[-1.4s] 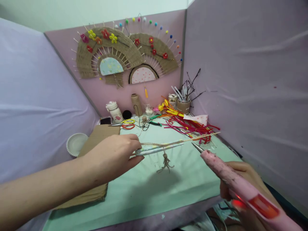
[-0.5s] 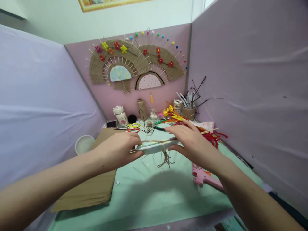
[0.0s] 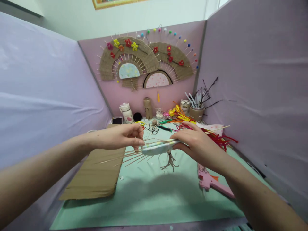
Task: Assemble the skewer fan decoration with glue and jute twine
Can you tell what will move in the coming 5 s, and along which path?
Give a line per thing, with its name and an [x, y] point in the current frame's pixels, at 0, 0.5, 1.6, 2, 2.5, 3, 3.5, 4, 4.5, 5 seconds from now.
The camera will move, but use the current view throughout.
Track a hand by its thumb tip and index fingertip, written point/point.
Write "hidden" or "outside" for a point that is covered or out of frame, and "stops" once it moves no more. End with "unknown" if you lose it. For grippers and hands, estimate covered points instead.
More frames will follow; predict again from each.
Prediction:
left hand: [145, 143]/[143, 141] [151, 147]/[154, 147] [148, 137]/[149, 140] [144, 142]/[148, 145] [142, 149]/[147, 150] [140, 152]/[148, 152] [139, 153]/[147, 153] [143, 153]/[149, 141] [140, 146]/[143, 129] [139, 146]/[142, 129]
right hand: [172, 143]/[171, 144] [172, 144]/[170, 146] [170, 144]/[170, 145] [171, 145]/[171, 144] [171, 145]/[170, 145] [172, 144]/[170, 144] [172, 144]/[170, 144] [172, 143]/[171, 144] [170, 142]/[167, 141] [167, 141]/[159, 142]

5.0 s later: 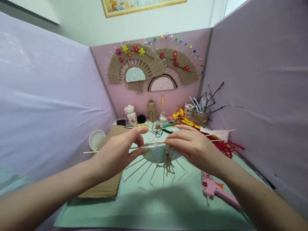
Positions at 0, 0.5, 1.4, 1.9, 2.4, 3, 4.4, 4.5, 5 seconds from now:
light blue semicircle fan with wooden skewers and jute tassel: [160, 153] [158, 154] [153, 156] stops
left hand: [144, 148]/[148, 131] [144, 149]/[149, 132] [145, 151]/[150, 132] [145, 154]/[144, 150] [139, 152]/[141, 155] [142, 150]/[143, 151] [142, 148]/[145, 152] [141, 149]/[145, 152] [139, 151]/[135, 154]
right hand: [172, 144]/[164, 145] [168, 148]/[163, 146] [158, 164]/[154, 150] [160, 150]/[154, 150] [161, 150]/[155, 151] stops

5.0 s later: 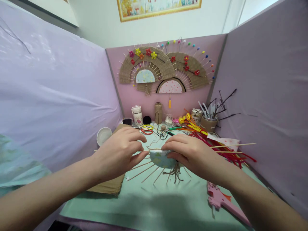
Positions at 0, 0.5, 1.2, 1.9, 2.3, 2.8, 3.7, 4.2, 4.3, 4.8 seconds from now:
light blue semicircle fan with wooden skewers and jute tassel: [163, 158] [163, 156] [164, 157] [165, 153] [165, 154] [165, 152] [165, 155] stops
left hand: [148, 150]/[144, 153] [149, 146]/[156, 138] [157, 154]/[158, 150] [149, 149]/[147, 142] [155, 147]/[166, 144] [154, 147]/[163, 141] [153, 146]/[165, 136] [157, 147]/[170, 139] stops
right hand: [170, 152]/[163, 153] [171, 150]/[162, 151] [170, 153]/[166, 148] [181, 149]/[176, 148] [178, 149]/[173, 148] stops

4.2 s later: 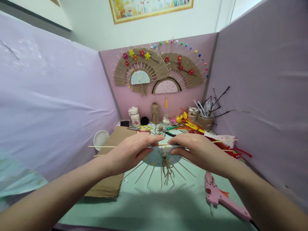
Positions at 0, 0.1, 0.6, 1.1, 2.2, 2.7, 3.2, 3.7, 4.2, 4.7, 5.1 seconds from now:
light blue semicircle fan with wooden skewers and jute tassel: [161, 155] [161, 154] [162, 155] [161, 156] [160, 154] [157, 144] [154, 143] [150, 151] [152, 154] stops
left hand: [152, 148]/[164, 140] [152, 148]/[164, 140] [152, 149]/[165, 142] [151, 150]/[164, 140] [142, 150]/[151, 144] [131, 148]/[138, 140] [142, 148]/[142, 147] [144, 149]/[148, 146] [147, 153]/[149, 149] [148, 154]/[149, 150] [149, 155]/[149, 151]
right hand: [172, 149]/[168, 147] [172, 149]/[168, 147] [173, 150]/[168, 148] [173, 151]/[168, 149] [173, 149]/[168, 147] [173, 143]/[170, 139] [168, 144]/[164, 143] [161, 159]/[157, 152] [159, 159]/[160, 159] [159, 159]/[162, 160] [154, 160]/[160, 159]

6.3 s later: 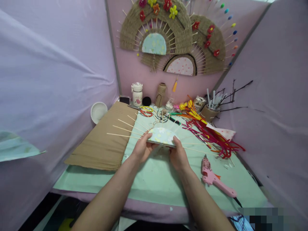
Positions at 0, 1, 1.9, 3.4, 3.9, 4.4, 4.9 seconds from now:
light blue semicircle fan with wooden skewers and jute tassel: [162, 137] [168, 134] stops
left hand: [153, 133]/[155, 128] [157, 134]/[156, 131] [157, 135]/[154, 133] [155, 135]/[152, 136] stops
right hand: [173, 136]/[169, 137] [177, 137]/[176, 139] stops

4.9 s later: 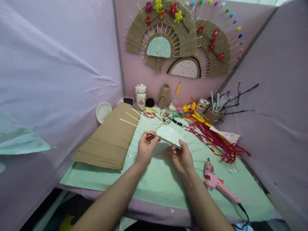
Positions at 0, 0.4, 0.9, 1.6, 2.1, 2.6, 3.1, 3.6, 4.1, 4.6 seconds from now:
left hand: [159, 136]/[155, 135] [158, 136]/[153, 136] [156, 135]/[154, 135] [155, 133]/[153, 135] [161, 137]/[154, 135] [165, 141]/[155, 135] [155, 133]/[152, 134] [161, 134]/[163, 139] [161, 135]/[164, 142] [162, 137]/[162, 144]
right hand: [178, 139]/[177, 140] [176, 139]/[176, 139] [177, 139]/[177, 140] [177, 139]/[177, 140] [176, 140]/[175, 141] [176, 139]/[175, 142] [175, 140]/[174, 142] [177, 139]/[174, 140] [174, 139]/[172, 144] [177, 139]/[174, 146]

